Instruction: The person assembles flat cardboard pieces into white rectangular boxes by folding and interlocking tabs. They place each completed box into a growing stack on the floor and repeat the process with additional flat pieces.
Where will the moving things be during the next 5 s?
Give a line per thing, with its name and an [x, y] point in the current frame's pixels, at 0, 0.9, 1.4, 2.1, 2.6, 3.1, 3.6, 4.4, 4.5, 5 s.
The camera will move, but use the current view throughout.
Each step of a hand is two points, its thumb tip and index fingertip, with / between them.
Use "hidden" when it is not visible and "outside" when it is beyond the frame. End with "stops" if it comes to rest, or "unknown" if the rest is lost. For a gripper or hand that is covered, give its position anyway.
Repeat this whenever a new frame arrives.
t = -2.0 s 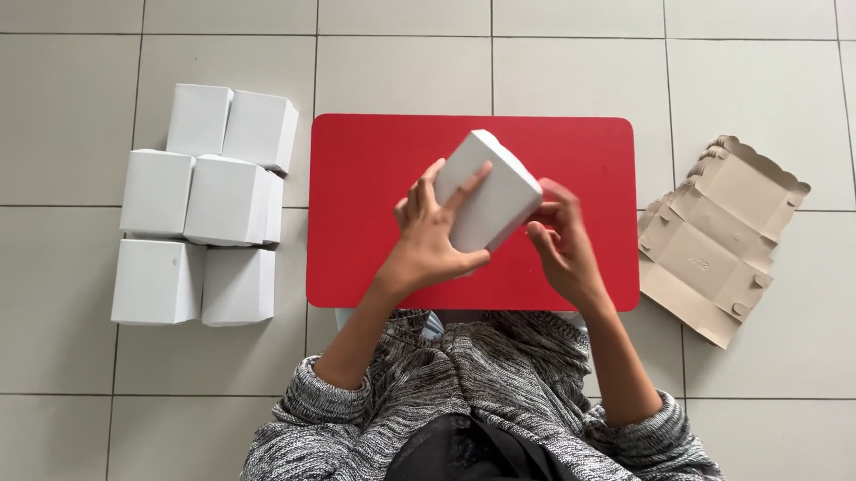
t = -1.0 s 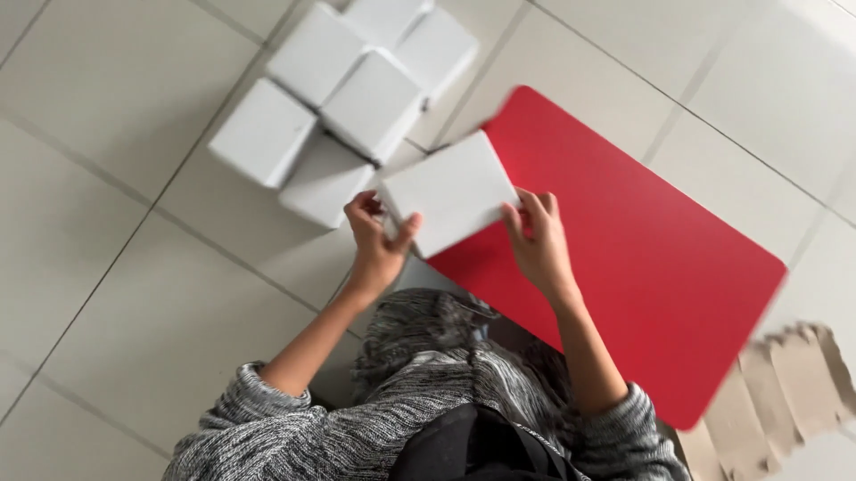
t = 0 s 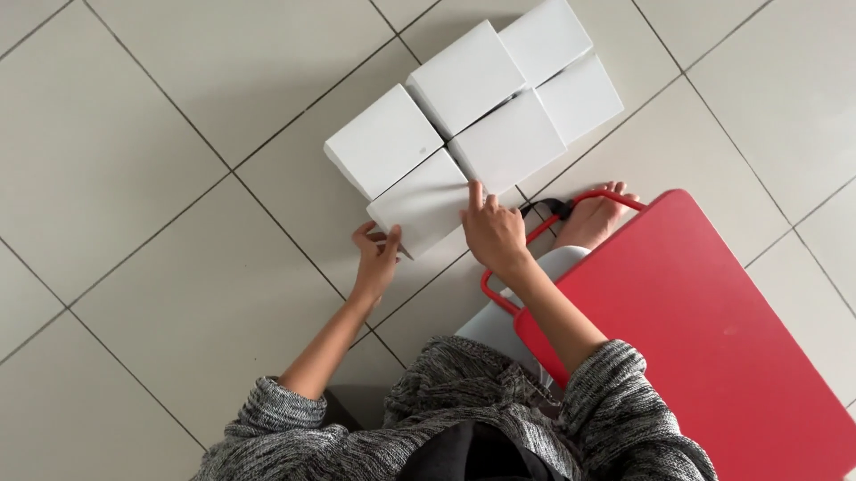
white cardboard box: [420, 203] [331, 284] stops
brown and white foldable cardboard box: [822, 359] [822, 359] [822, 359] outside outside [694, 260] [582, 243] [600, 241] [606, 249] [613, 278]
left hand: [396, 226]/[372, 226] [582, 298]/[603, 282] [729, 332]/[749, 326] [677, 392]/[693, 399] [829, 358]/[855, 348] [593, 227]/[596, 177] [565, 311]/[607, 291] [539, 341]/[558, 288] [530, 346]/[550, 302] [509, 316]/[511, 307]
right hand: [467, 214]/[475, 185] [661, 310]/[703, 300] [697, 411]/[724, 381] [821, 423]/[817, 408] outside [686, 364]/[665, 357] [581, 303]/[599, 291] [592, 332]/[610, 290] [574, 365]/[606, 309] [672, 352]/[663, 346]

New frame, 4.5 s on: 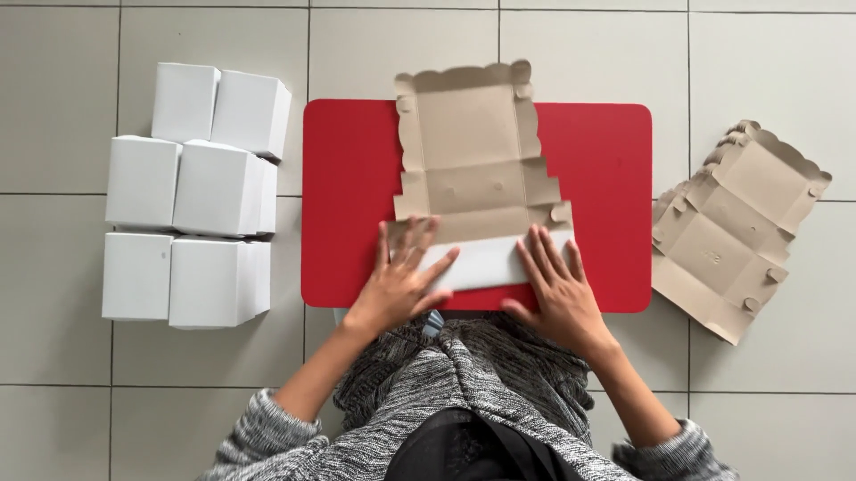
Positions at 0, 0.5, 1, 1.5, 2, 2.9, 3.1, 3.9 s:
brown and white foldable cardboard box: [477, 182] [472, 202] [479, 214] [480, 217] [482, 223] [480, 222] [479, 226] [492, 141]
left hand: [452, 297]/[460, 249] [414, 273]/[413, 264] [439, 228]/[429, 181] [474, 233]/[476, 190] [473, 220]/[458, 168] [450, 199]/[444, 156] [484, 208]/[484, 164] [539, 229]/[526, 178]
right hand: [500, 305]/[516, 242] [571, 265]/[561, 261] [520, 234]/[528, 196] [475, 180]/[496, 119] [500, 206]/[494, 174] [524, 191]/[533, 156] [489, 199]/[490, 163] [642, 152]/[648, 170]

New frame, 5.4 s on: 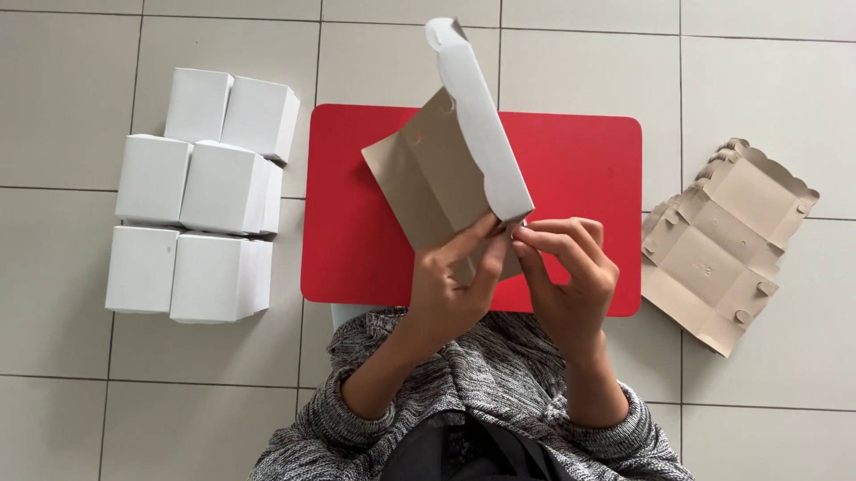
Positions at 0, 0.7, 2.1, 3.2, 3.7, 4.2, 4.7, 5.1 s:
brown and white foldable cardboard box: [452, 167] [482, 208] [463, 206] [474, 156] [471, 157] [440, 175] [449, 182] [455, 160]
left hand: [506, 235]/[507, 210] [429, 257]/[438, 265] [511, 279]/[512, 234] [496, 260]/[492, 208] [474, 230]/[490, 201] [498, 261]/[492, 210] [479, 238]/[475, 236] [490, 228]/[503, 228]
right hand: [515, 235]/[519, 237] [589, 155]/[588, 148] [523, 235]/[530, 242] [563, 194]/[581, 167] [603, 130]/[598, 116] [483, 251]/[491, 212] [524, 253]/[535, 258] [519, 233]/[522, 243]

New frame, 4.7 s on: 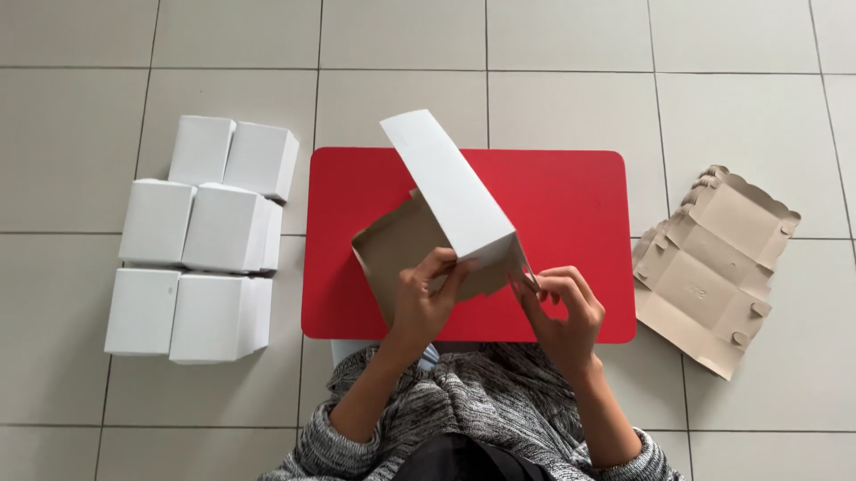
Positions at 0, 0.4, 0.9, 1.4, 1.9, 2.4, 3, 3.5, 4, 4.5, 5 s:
brown and white foldable cardboard box: [444, 214] [448, 194] [442, 196] [467, 204] [490, 219] [468, 243] [473, 235] [477, 233] [478, 232] [449, 229] [494, 246]
left hand: [474, 267]/[471, 265] [484, 257]/[497, 257] [492, 263]/[500, 254] [513, 290]/[510, 261] [521, 297]/[515, 280] [512, 280]/[508, 262] [505, 275]/[511, 271] [508, 275]/[512, 268] [508, 278]/[515, 269] [508, 273]/[489, 238] [513, 344]/[538, 269]
right hand: [519, 280]/[530, 285] [513, 261]/[515, 271] [512, 258]/[513, 268] [496, 275]/[549, 223] [537, 241]/[589, 189] [485, 289]/[506, 249] [531, 263]/[533, 265] [526, 263]/[526, 268] [519, 269]/[522, 276] [526, 300]/[517, 269] [642, 304]/[569, 212]

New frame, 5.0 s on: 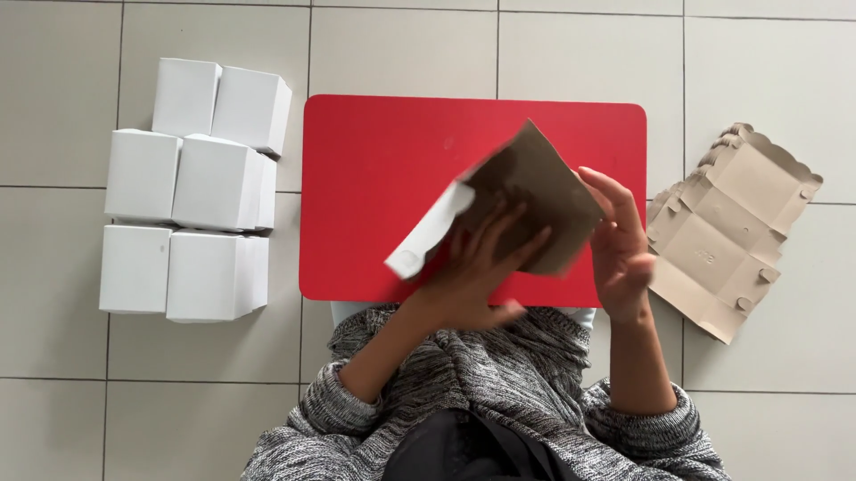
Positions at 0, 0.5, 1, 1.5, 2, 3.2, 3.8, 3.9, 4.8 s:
brown and white foldable cardboard box: [502, 207] [495, 208] [496, 202] [499, 203] [476, 215] [477, 215] [477, 208] [478, 204] [474, 194]
left hand: [517, 309]/[548, 232] [525, 255]/[515, 258] [458, 178]/[480, 187] [449, 191]/[452, 198] [466, 206]/[463, 205] [489, 206]/[503, 211] [487, 205]/[493, 191] [483, 230]/[490, 218] [506, 216]/[504, 211]
right hand: [663, 272]/[586, 170] [571, 207]/[596, 152] [551, 206]/[556, 169] [570, 184]/[574, 152] [543, 236]/[507, 194] [499, 205]/[499, 193] [499, 207]/[488, 188] [500, 208]/[486, 190] [526, 214]/[533, 211]

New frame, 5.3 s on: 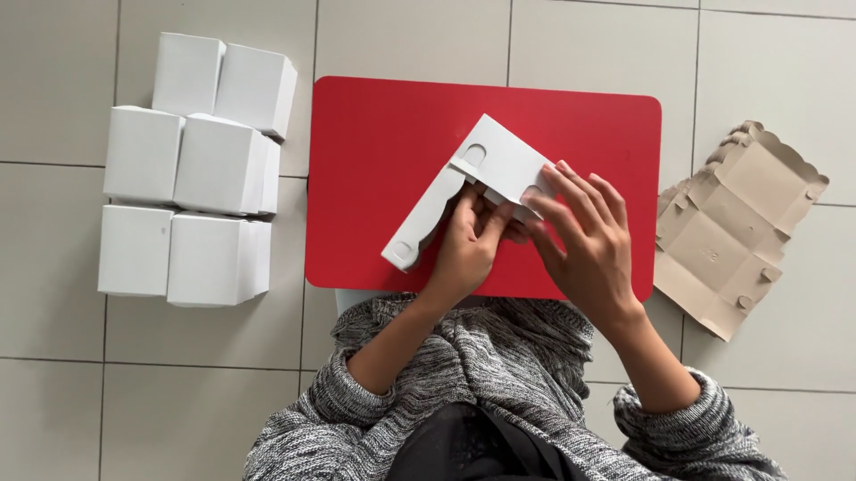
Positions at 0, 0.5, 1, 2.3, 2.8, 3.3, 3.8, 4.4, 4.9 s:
brown and white foldable cardboard box: [481, 180] [488, 170] [489, 177] [505, 217] [521, 204] [530, 196] [505, 221] [506, 206] [487, 203]
left hand: [507, 208]/[507, 187] [489, 298]/[510, 267] [456, 321]/[407, 184] [470, 186]/[511, 217] [463, 185]/[508, 208] [411, 187]/[474, 170] [460, 203]/[513, 193] [463, 204]/[508, 224] [498, 239]/[450, 134]
right hand: [525, 217]/[524, 198] [557, 192]/[556, 172] [528, 236]/[565, 119] [509, 297]/[527, 237] [540, 293]/[561, 217] [632, 261]/[622, 196] [515, 317]/[519, 257] [511, 293]/[528, 236] [557, 252]/[591, 179]

